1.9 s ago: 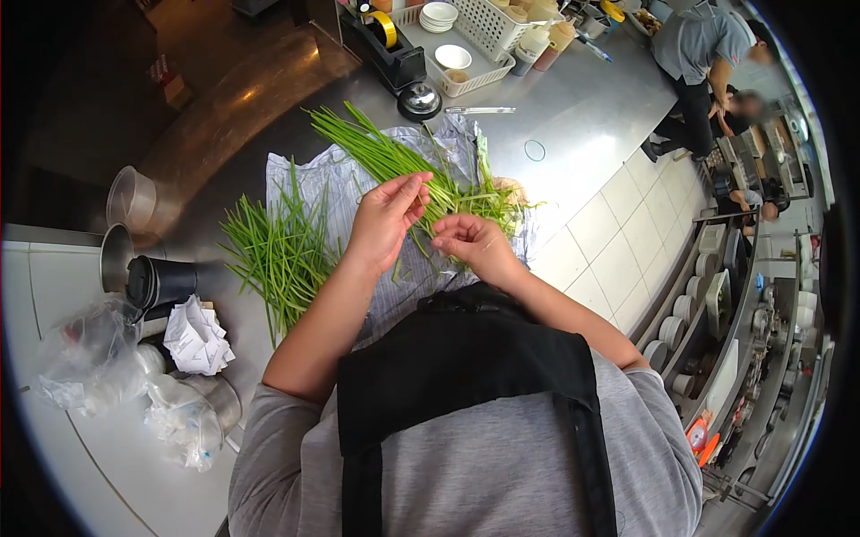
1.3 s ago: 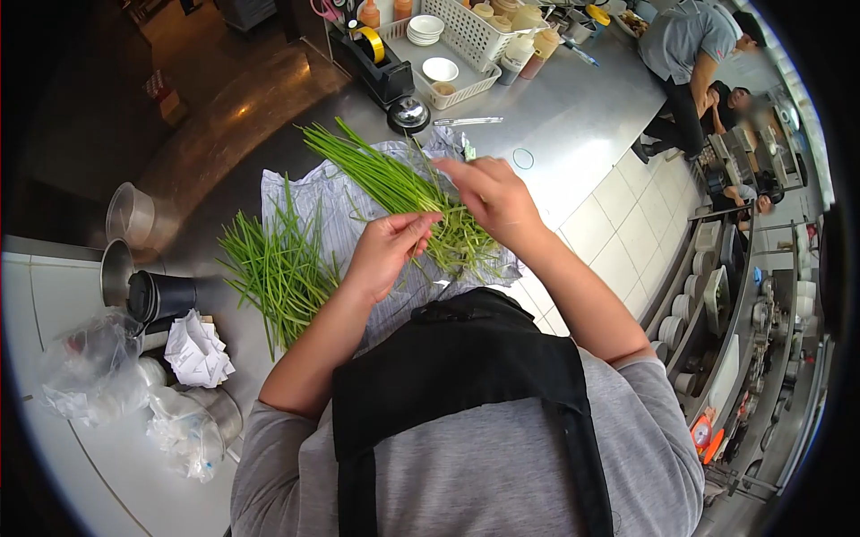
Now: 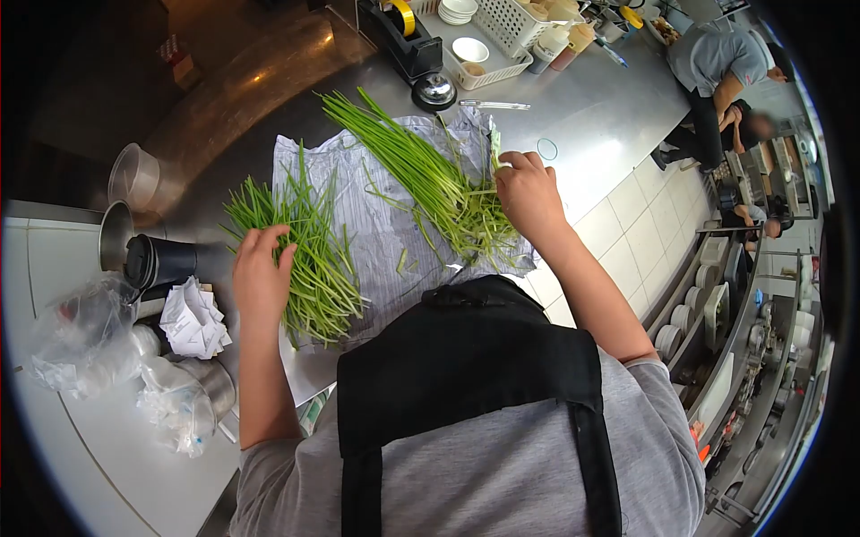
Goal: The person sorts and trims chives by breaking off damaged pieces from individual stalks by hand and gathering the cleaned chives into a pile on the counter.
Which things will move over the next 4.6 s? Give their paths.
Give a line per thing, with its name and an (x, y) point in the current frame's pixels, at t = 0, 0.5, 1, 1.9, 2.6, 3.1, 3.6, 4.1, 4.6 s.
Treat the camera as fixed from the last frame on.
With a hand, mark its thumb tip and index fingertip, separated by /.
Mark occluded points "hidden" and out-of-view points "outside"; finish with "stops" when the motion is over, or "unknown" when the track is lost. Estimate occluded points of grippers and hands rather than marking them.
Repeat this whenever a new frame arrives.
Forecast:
green chive stalk: hidden (445, 148) (453, 152) (454, 154) (470, 144) (498, 162) (373, 195) (355, 184) (366, 180)
left hand: (288, 249)/(280, 230) (344, 229)/(336, 222) (450, 172)/(461, 174) (458, 168)/(471, 177) (472, 174)/(489, 177) (465, 213)/(478, 217) (344, 236)/(346, 222) (306, 222)/(329, 205) (372, 209)/(389, 188)
right hand: (502, 181)/(499, 165) (443, 180)/(449, 175) (471, 189)/(465, 191) (501, 207)/(496, 212) (489, 227)/(488, 233) (544, 141)/(532, 115) (495, 214)/(484, 199) (518, 200)/(512, 184) (498, 217)/(493, 210)

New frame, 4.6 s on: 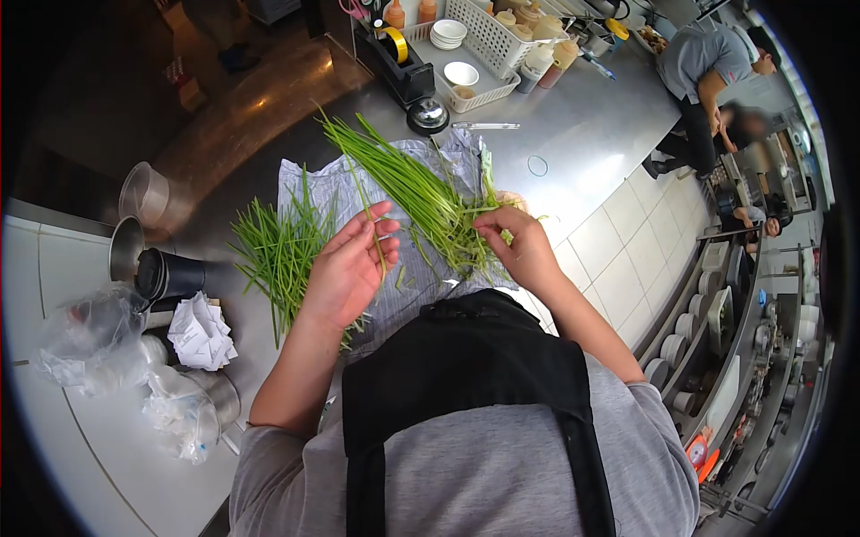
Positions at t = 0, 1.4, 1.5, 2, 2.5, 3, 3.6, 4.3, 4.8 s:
green chive stalk: (363, 199) (391, 262) (390, 265) (327, 219) hidden hidden hidden hidden hidden
green chive stalk: hidden hidden hidden hidden hidden (416, 173) (459, 163) (444, 178) (458, 181)
left hand: (368, 225)/(384, 206) (346, 296)/(365, 293) (345, 297)/(361, 295) (306, 250)/(324, 232) (284, 253)/(272, 223) (426, 210)/(430, 203) (420, 200)/(423, 203) (438, 220)/(433, 210) (431, 216)/(418, 204)
right hand: (486, 230)/(481, 224) (445, 231)/(444, 225) (451, 239)/(450, 230) (593, 163)/(550, 144) (440, 221)/(442, 216) (452, 200)/(451, 203) (473, 199)/(468, 203) (468, 214)/(466, 216) (475, 219)/(471, 219)

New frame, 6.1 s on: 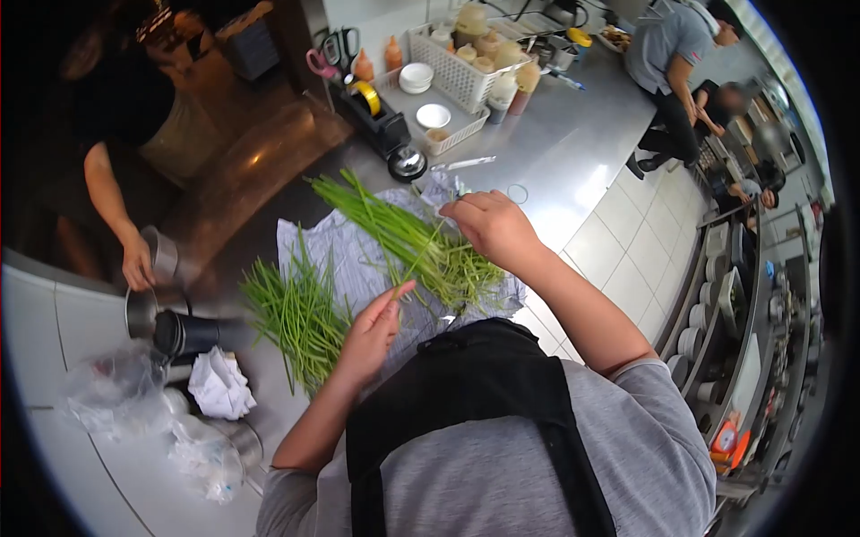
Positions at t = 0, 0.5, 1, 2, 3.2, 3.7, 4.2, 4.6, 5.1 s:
green chive stalk: hidden hidden (404, 245) (413, 258) (312, 313) hidden hidden hidden hidden
green chive stalk: hidden hidden hidden hidden hidden (372, 240) (368, 240) (376, 227) (415, 221)
left hand: (395, 303)/(410, 285) (283, 337)/(265, 318) (349, 313)/(342, 287) (440, 263)/(446, 263) (325, 331)/(324, 334) (374, 268)/(364, 267) (375, 248)/(375, 251) (397, 254)/(397, 243) (395, 259)/(380, 237)
right hand: (459, 220)/(443, 208) (468, 253)/(467, 247) (428, 263)/(432, 261) (462, 285)/(457, 286) (460, 236)/(454, 235) (468, 248)/(462, 240) (475, 263)/(459, 242) (419, 272)/(417, 267) (441, 255)/(435, 255)

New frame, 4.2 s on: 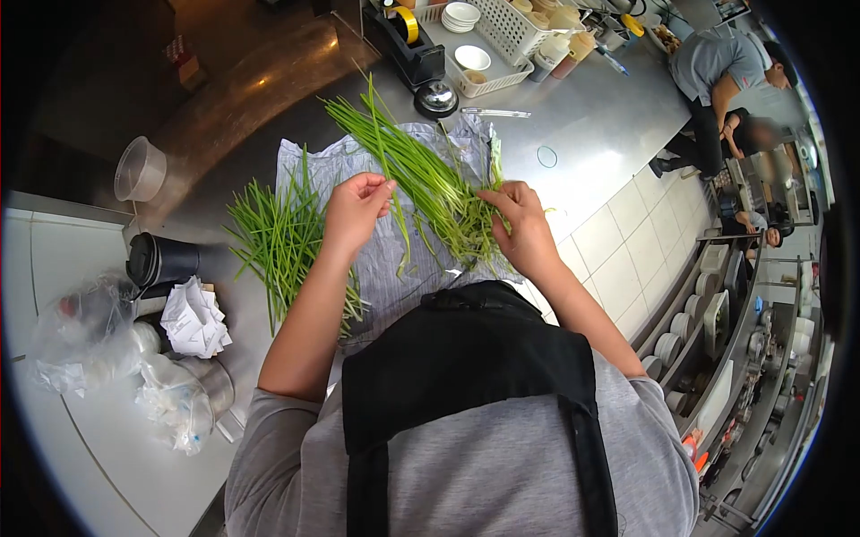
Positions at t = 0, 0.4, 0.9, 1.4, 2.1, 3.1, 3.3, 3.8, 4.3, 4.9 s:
green chive stalk: (386, 172) (402, 158) (448, 160) (442, 161) (419, 151) (466, 156) (465, 155) (467, 183) (470, 183) hidden
left hand: (392, 183)/(390, 186) (422, 193)/(422, 180) (415, 198)/(403, 170) (454, 185)/(459, 184) (431, 167)/(439, 160) (455, 170)/(466, 174) (456, 178)/(462, 181) (460, 188)/(467, 195) (446, 200)/(449, 202) (243, 211)/(232, 191)
right hand: (501, 219)/(488, 193) (442, 218)/(439, 212) (471, 203)/(463, 202) (467, 215)/(457, 216) (466, 260)/(462, 263) (485, 176)/(475, 166) (491, 171)/(495, 157) (483, 191)/(473, 180) (506, 176)/(502, 164) (500, 193)/(500, 184)

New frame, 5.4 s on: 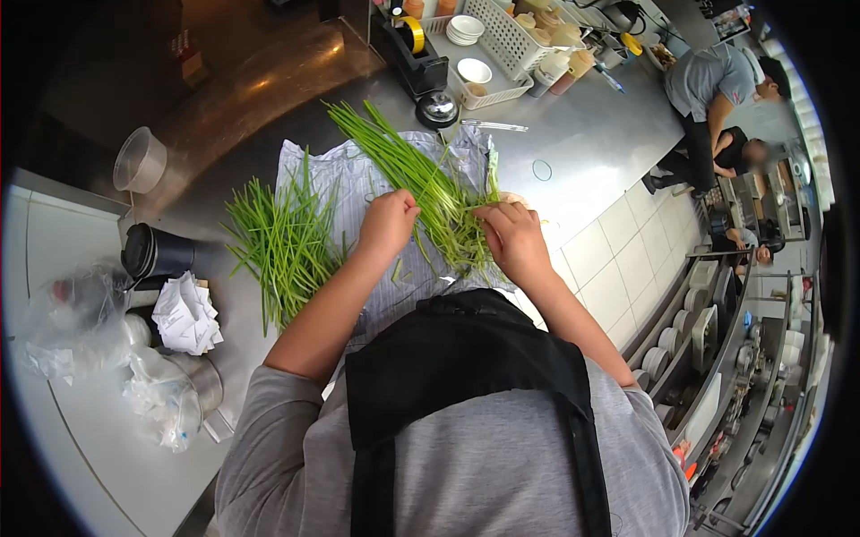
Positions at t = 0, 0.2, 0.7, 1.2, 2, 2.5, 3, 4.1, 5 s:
green chive stalk: (410, 188) (412, 169) (418, 140) (380, 127) hidden hidden hidden hidden hidden
green chive stalk: hidden hidden hidden hidden (393, 167) (410, 150) (463, 167) (430, 152) hidden
left hand: (418, 209)/(408, 205) (414, 196)/(410, 197) (436, 191)/(432, 192) (351, 199)/(350, 194) (401, 193)/(406, 185) (430, 185)/(435, 173) (451, 192)/(450, 191) (434, 167)/(449, 184) (324, 245)/(305, 221)
right hand: (487, 227)/(482, 215) (487, 229)/(482, 211) (449, 247)/(447, 246) (473, 218)/(466, 225) (486, 226)/(481, 190) (448, 220)/(450, 211) (458, 205)/(455, 205) (502, 191)/(497, 194) (485, 200)/(477, 188)

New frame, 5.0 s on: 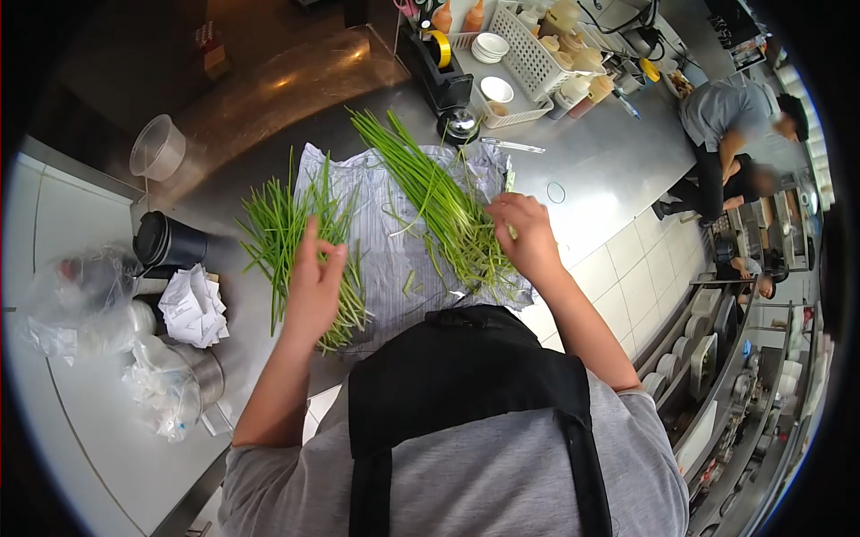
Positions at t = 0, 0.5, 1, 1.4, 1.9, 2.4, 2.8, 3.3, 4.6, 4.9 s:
green chive stalk: hidden (428, 199) (463, 194) (495, 191) (495, 174) (453, 158) (424, 155) (401, 150) hidden hidden
left hand: (343, 252)/(325, 226) (416, 228)/(407, 216) (444, 227)/(438, 225) (449, 249)/(446, 244) (450, 246)/(449, 243) (457, 221)/(456, 221) (453, 220)/(453, 217) (435, 211)/(438, 208) (427, 202)/(415, 200) (422, 194)/(415, 190)
right hand: (501, 220)/(495, 208) (517, 214)/(519, 208) (501, 227)/(498, 217) (581, 191)/(587, 183) (536, 212)/(536, 201) (473, 250)/(469, 245) (483, 239)/(483, 239) (503, 225)/(503, 226) (528, 244)/(530, 234) (532, 243)/(531, 234)

